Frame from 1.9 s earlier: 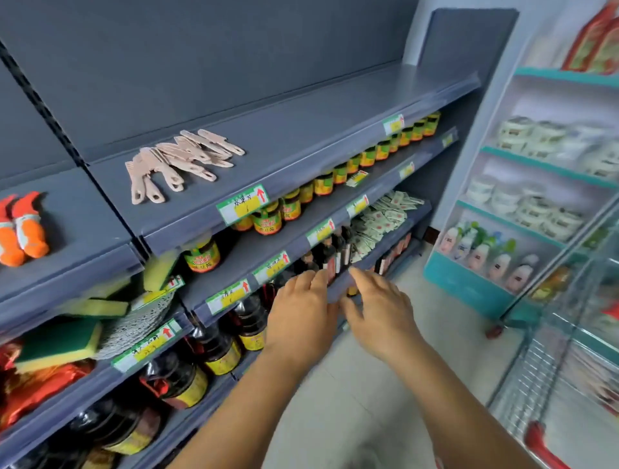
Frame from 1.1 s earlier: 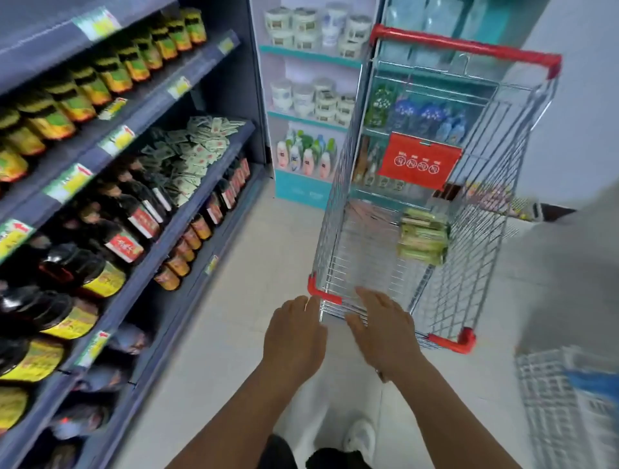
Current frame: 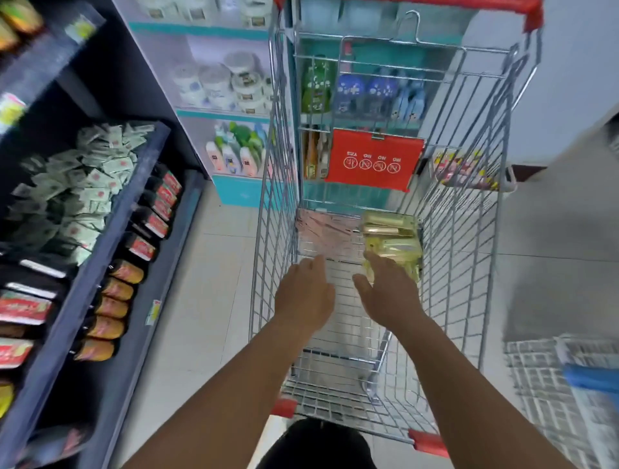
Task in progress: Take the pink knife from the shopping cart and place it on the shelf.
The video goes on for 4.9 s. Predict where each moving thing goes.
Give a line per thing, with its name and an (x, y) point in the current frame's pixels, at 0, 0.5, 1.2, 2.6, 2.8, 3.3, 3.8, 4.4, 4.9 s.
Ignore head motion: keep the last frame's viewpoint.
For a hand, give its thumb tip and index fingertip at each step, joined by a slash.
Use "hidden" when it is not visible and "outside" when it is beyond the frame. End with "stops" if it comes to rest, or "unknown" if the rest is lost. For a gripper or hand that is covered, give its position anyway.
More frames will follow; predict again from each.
pink knives bunch: hidden hidden (310, 227) (308, 234) (303, 235) (225, 268) outside hidden hidden
pink knives bunch: hidden hidden (323, 222) (334, 232) (335, 223) (269, 249) outside hidden hidden
left hand: (330, 275)/(321, 248) (324, 242)/(314, 220) (327, 232)/(303, 229) (305, 267)/(306, 246) (297, 273)/(304, 253) (231, 322)/(228, 295) outside unknown
right hand: (356, 272)/(366, 248) (340, 228)/(346, 212) (332, 230)/(331, 223) (354, 263)/(348, 238) (355, 264)/(348, 234) (307, 309)/(286, 247) outside unknown

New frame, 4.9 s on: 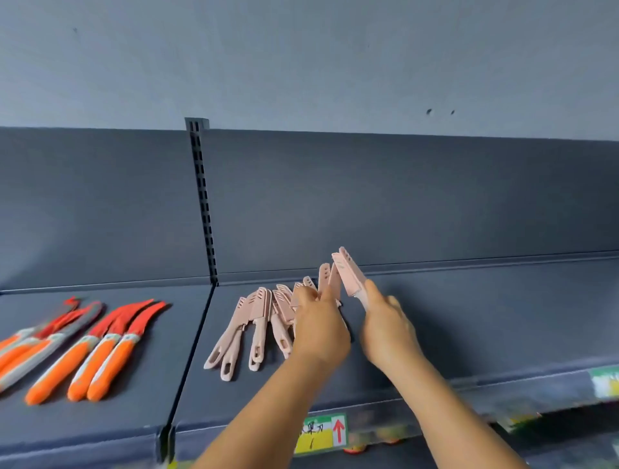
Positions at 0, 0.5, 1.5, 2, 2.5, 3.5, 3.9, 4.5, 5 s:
pink knives bunch: (329, 284) (335, 294) (342, 309) stops
pink knives bunch: (351, 278) (358, 293) (366, 307) stops
left hand: (334, 322)/(333, 261) (342, 324)/(333, 304) (393, 459)/(384, 395) outside unknown
right hand: (375, 319)/(363, 278) (370, 327)/(370, 296) (408, 463)/(438, 405) outside unknown

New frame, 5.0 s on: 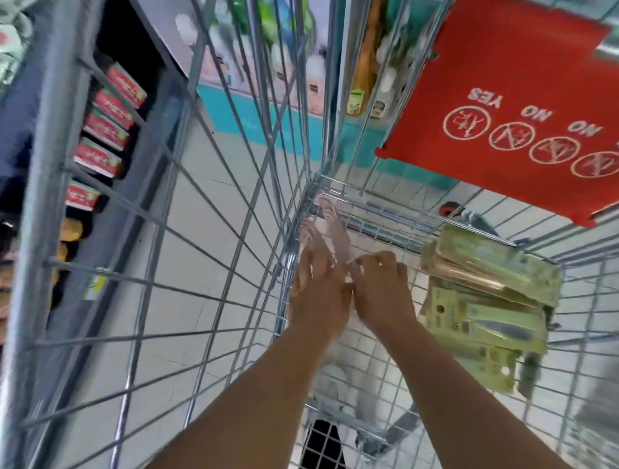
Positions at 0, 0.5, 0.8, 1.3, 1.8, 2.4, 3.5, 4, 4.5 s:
pink knives bunch: (312, 242) (309, 254) (308, 257) (310, 328) outside hidden hidden hidden hidden
pink knives bunch: (337, 232) (331, 242) (334, 242) (354, 344) hidden hidden hidden hidden hidden
left hand: (348, 277)/(348, 251) (313, 302)/(294, 267) (302, 306)/(287, 264) (290, 426)/(288, 342) unknown
right hand: (355, 280)/(349, 260) (348, 276)/(355, 264) (354, 277)/(355, 271) (362, 437)/(351, 368) unknown

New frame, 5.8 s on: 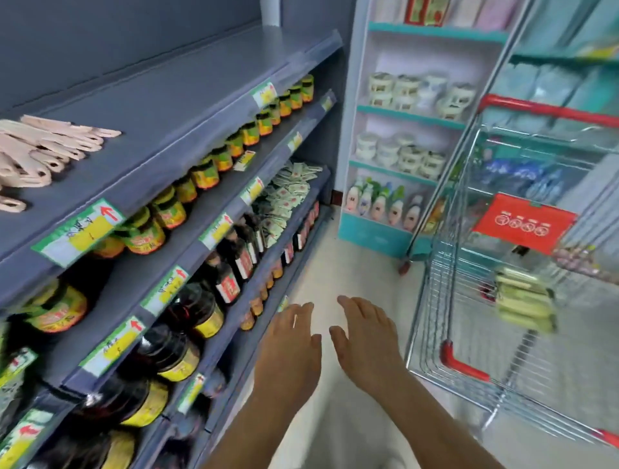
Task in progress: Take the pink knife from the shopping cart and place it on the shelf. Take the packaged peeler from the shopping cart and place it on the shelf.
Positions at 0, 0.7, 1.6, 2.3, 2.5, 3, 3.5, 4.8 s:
yellow packaged peelers bunch: hidden hidden hidden hidden hidden (510, 281) (516, 290) (499, 290)
yellow packaged peelers bunch: hidden hidden hidden hidden hidden (535, 303) (522, 310) (521, 308)
left hand: (317, 325)/(310, 292) (548, 418)/(533, 385) (560, 308)/(552, 289) (533, 265)/(530, 246) (520, 270)/(522, 255) (512, 289)/(510, 279) (513, 298)/(507, 278) (505, 299)/(489, 281)
right hand: (333, 319)/(338, 288) (572, 420)/(568, 390) (586, 317)/(590, 307) (547, 264)/(556, 257) (533, 272)/(540, 264) (525, 282)/(517, 287) (524, 320)/(535, 304) (511, 306)/(547, 318)

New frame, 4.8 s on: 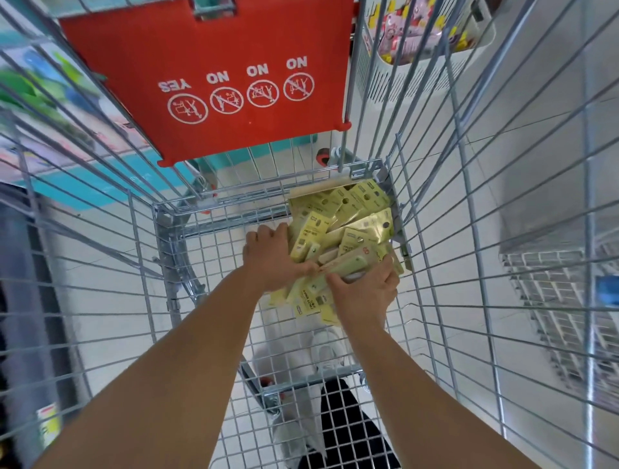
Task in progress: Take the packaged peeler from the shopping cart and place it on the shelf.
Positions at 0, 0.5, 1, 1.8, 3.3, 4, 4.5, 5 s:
yellow packaged peelers bunch: (305, 242) (284, 263) (262, 294) hidden hidden hidden hidden hidden
yellow packaged peelers bunch: (346, 267) (339, 278) (314, 285) hidden hidden hidden hidden hidden
left hand: (317, 266)/(285, 226) (300, 280)/(275, 268) (272, 316)/(258, 300) unknown
right hand: (329, 274)/(390, 253) (325, 277)/(368, 277) (288, 305)/(305, 299) unknown

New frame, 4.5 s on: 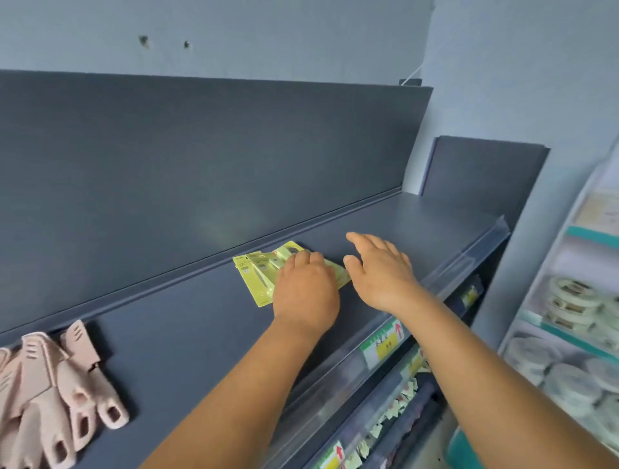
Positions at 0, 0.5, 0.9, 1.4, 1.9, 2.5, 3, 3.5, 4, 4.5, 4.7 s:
left hand: (325, 265)/(319, 258) (506, 440)/(498, 393) outside outside outside outside outside outside outside outside outside
right hand: (349, 250)/(347, 226) (517, 440)/(532, 401) outside outside outside unknown

